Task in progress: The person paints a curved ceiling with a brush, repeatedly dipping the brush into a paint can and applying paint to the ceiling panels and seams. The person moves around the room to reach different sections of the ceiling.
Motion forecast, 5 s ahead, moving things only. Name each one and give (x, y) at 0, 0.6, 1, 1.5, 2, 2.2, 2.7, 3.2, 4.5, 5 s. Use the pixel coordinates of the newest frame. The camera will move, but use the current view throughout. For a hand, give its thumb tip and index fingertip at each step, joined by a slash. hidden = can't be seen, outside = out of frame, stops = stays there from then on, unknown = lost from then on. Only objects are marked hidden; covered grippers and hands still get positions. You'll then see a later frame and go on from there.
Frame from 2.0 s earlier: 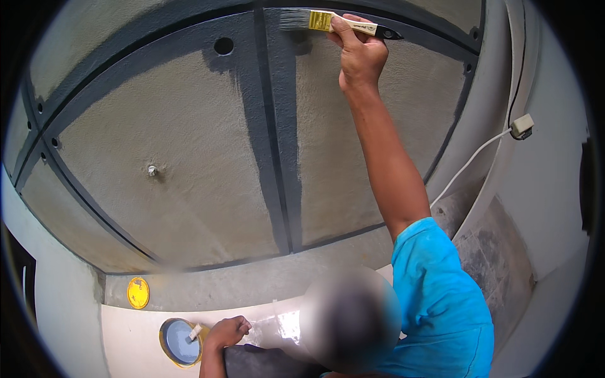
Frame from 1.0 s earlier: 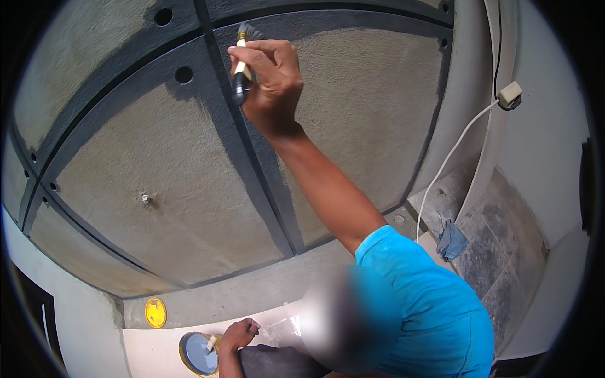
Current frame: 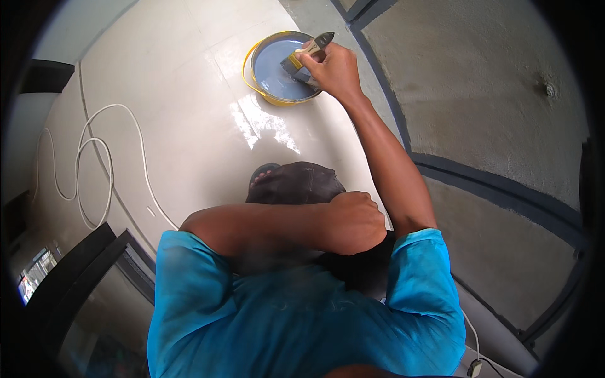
paintbrush with cream handle, black tip and gold ferrule: (306, 56) (293, 68) (362, 63) (528, 278) (546, 304) (537, 315) (561, 281) (549, 300) (543, 305) (508, 339)
left hand: (358, 240)/(355, 236) (328, 228)/(325, 225) (313, 218)/(319, 216) (390, 193)/(384, 186) (406, 193)/(401, 189) (395, 178)/(390, 176) (386, 168)/(385, 165) (379, 157)/(376, 153) (381, 150)/(374, 144) (387, 152)/(378, 146)
right hand: (298, 57)/(309, 54) (287, 72)/(292, 62) (374, 61)/(364, 59) (529, 283)/(532, 269) (551, 303)/(552, 298) (541, 315)/(541, 312) unknown

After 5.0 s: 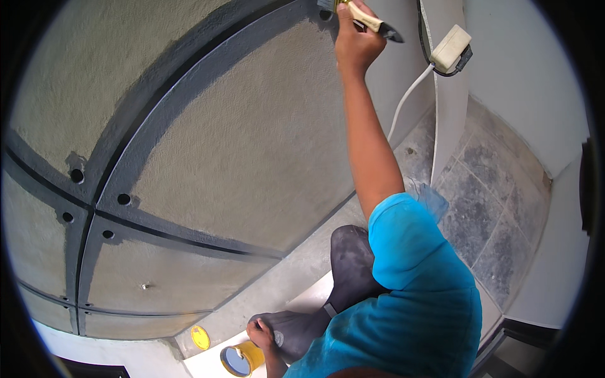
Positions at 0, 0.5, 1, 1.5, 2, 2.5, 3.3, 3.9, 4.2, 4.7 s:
paintbrush with cream handle, black tip and gold ferrule: (358, 15) (325, 17) (340, 11) (298, 38) (187, 130) (233, 82) (155, 274) (232, 351) (235, 351) (232, 342)
left hand: (259, 319)/(258, 324) (260, 318)/(259, 322) (260, 318)/(259, 321) (261, 318)/(260, 322) (261, 318)/(261, 323) (259, 325)/(259, 328) (264, 323)/(261, 325) (268, 326)/(267, 325) (269, 330)/(266, 328) (269, 332)/(261, 331)
right hand: (344, 5)/(350, 2) (317, 11)/outside (328, 7)/outside (271, 41)/(280, 24) (173, 128)/(168, 111) (215, 83)/(225, 62) (155, 285)/(148, 272) (234, 354)/(231, 349) (239, 355)/(237, 349) (227, 346)/(231, 346)

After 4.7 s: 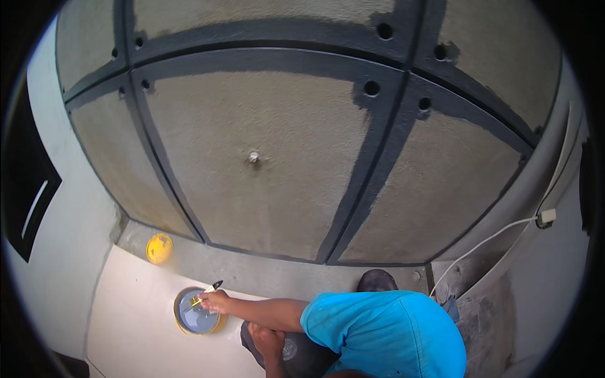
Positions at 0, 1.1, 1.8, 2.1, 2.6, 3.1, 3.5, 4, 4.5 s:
paintbrush with cream handle, black tip and gold ferrule: (203, 295) (480, 55) outside (443, 4) (446, 12) (443, 18) hidden outside outside
left hand: (280, 323)/(273, 316) (281, 314)/(276, 314) outside outside outside outside outside outside outside
right hand: (195, 294)/(197, 297) (480, 53)/(471, 41) outside (435, 10)/outside (429, 17)/outside (426, 20)/(421, 5) unknown

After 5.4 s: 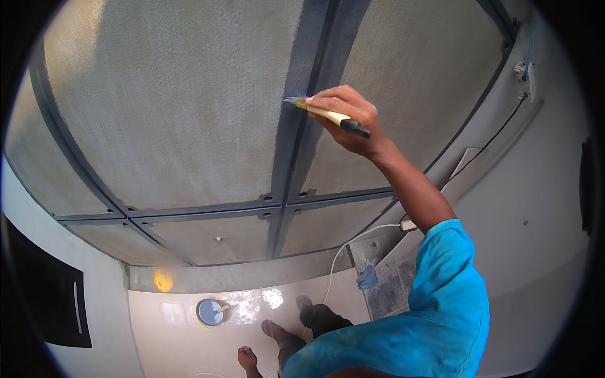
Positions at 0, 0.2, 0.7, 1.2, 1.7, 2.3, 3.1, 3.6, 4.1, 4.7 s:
paintbrush with cream handle, black tip and gold ferrule: (325, 113) (351, 5) outside hidden hidden (315, 123) (243, 266) (206, 302) (208, 304) (214, 300)
left hand: (249, 348)/(247, 348) (241, 345)/(241, 345) (251, 344)/(248, 343) (247, 340)/(244, 340) (255, 339)/(251, 340) (255, 352)/(255, 352) (313, 345)/(296, 349) (296, 352)/(282, 356) stops
right hand: (311, 114)/(308, 106) (331, 15)/(330, 3) outside unknown

